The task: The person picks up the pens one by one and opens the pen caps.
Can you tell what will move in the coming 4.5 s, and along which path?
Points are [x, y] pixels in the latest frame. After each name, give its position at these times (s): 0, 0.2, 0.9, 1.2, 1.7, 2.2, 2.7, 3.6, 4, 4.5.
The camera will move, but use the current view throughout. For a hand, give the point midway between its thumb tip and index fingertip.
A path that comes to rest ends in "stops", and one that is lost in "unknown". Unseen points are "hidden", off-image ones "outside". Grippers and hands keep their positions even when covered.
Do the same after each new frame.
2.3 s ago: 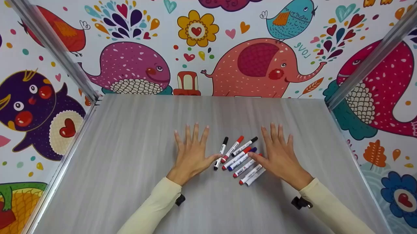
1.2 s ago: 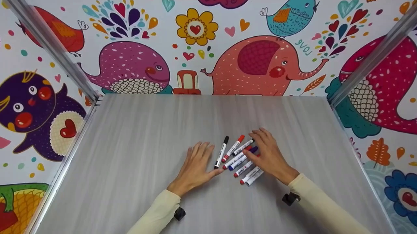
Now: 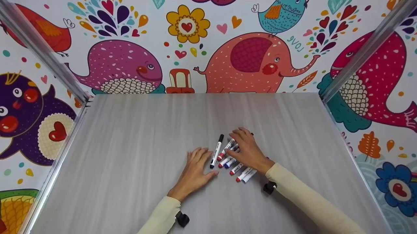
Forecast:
white marker with black tip: [216, 153] [216, 153] [216, 153] [216, 153] [216, 153] [219, 155] [222, 162] [218, 160] [215, 160] [219, 163]
black marker cap: [221, 138] [221, 138] [221, 138] [221, 138] [220, 138] [222, 137] [225, 138] [232, 148] [234, 158] [237, 162]
left hand: [215, 165] [215, 166] [214, 166] [214, 166] [214, 166] [215, 165] [222, 168] [224, 164] [224, 165] [227, 167]
right hand: [227, 145] [225, 145] [221, 144] [220, 143] [219, 143] [222, 141] [222, 143] [226, 151] [224, 162] [226, 168]

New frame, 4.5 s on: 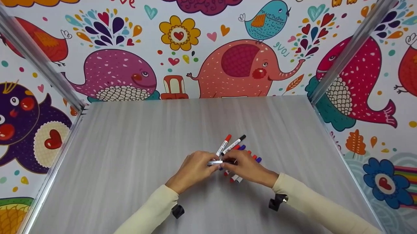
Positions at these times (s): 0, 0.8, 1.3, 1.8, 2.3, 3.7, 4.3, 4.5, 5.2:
white marker with black tip: [213, 163] [216, 161] [218, 159] [219, 160] [220, 160] [210, 153] [196, 148] [193, 148] [184, 152]
black marker cap: [229, 161] [230, 159] [233, 158] hidden hidden hidden [251, 144] [251, 143] [255, 145]
left hand: [220, 167] [223, 165] [223, 164] [224, 164] [225, 163] [215, 158] [202, 153] [199, 153] [188, 156]
right hand: [219, 168] [220, 167] [221, 164] [223, 167] [224, 164] [239, 153] [246, 149] [248, 148] [251, 150]

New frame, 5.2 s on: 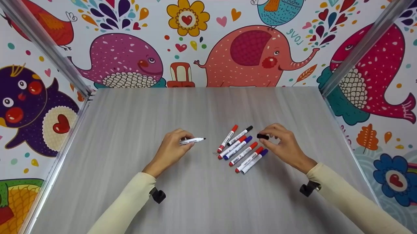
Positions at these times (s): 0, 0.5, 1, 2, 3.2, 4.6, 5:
white marker with black tip: [190, 141] [184, 143] [183, 145] [180, 148] [179, 149] [178, 146] [181, 143]
black marker cap: [263, 136] [266, 137] [268, 138] [276, 140] stops
left hand: [194, 145] [189, 146] [187, 149] [184, 152] [182, 153] [183, 151] [187, 149]
right hand: [258, 141] [263, 142] [266, 142] [273, 145] [277, 147] [277, 144] [276, 142]

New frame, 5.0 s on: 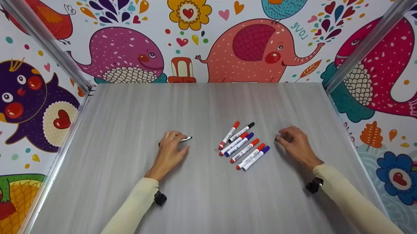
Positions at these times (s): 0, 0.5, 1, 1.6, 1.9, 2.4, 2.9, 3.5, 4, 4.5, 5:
white marker with black tip: [182, 140] [174, 144] stops
left hand: [188, 146] [195, 146] [204, 147] [213, 147] [216, 147] [218, 146] [222, 148] stops
right hand: [278, 139] [273, 138] [266, 136] [259, 135] [255, 133] [251, 133] [246, 132] [241, 131] [238, 130] stops

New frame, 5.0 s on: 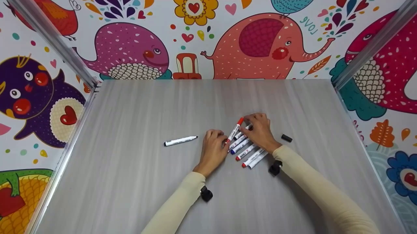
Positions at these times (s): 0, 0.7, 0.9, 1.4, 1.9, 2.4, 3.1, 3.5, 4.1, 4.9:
white marker with red tip: [233, 133] [233, 132] [233, 132] [234, 132] [234, 138] [231, 140] [230, 143] [228, 144] [229, 147] [231, 148]
red marker cap: [240, 121] [240, 121] [241, 120] [244, 121] [246, 129] [246, 133] [250, 140] [249, 142] [248, 144] hidden
left hand: [228, 144] [228, 143] [227, 143] [228, 144] [227, 148] [226, 147] [226, 148] [226, 149] [230, 151] [238, 152]
right hand: [241, 127] [241, 126] [241, 125] [244, 125] [248, 129] [246, 133] [242, 144] [243, 147] [241, 148] [240, 149]

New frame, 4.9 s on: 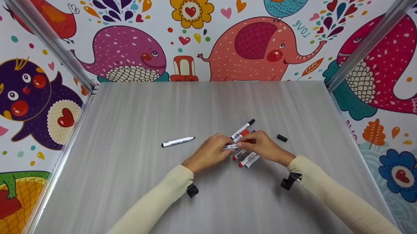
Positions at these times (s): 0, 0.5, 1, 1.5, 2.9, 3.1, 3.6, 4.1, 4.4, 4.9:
white marker with red tip: [227, 148] [228, 148] [228, 147] [227, 145] [232, 145] [232, 146] [232, 147] [232, 147] [229, 149] [213, 139]
red marker cap: hidden hidden hidden [243, 143] [243, 145] [244, 145] [243, 146] [242, 146] [254, 145] [263, 130]
left hand: [234, 151] [236, 151] [237, 151] [237, 150] [238, 150] [238, 150] [237, 150] [235, 151] [230, 151] [217, 144]
right hand: [236, 149] [237, 149] [238, 150] [238, 149] [238, 150] [239, 151] [239, 151] [237, 153] [244, 147] [257, 135]

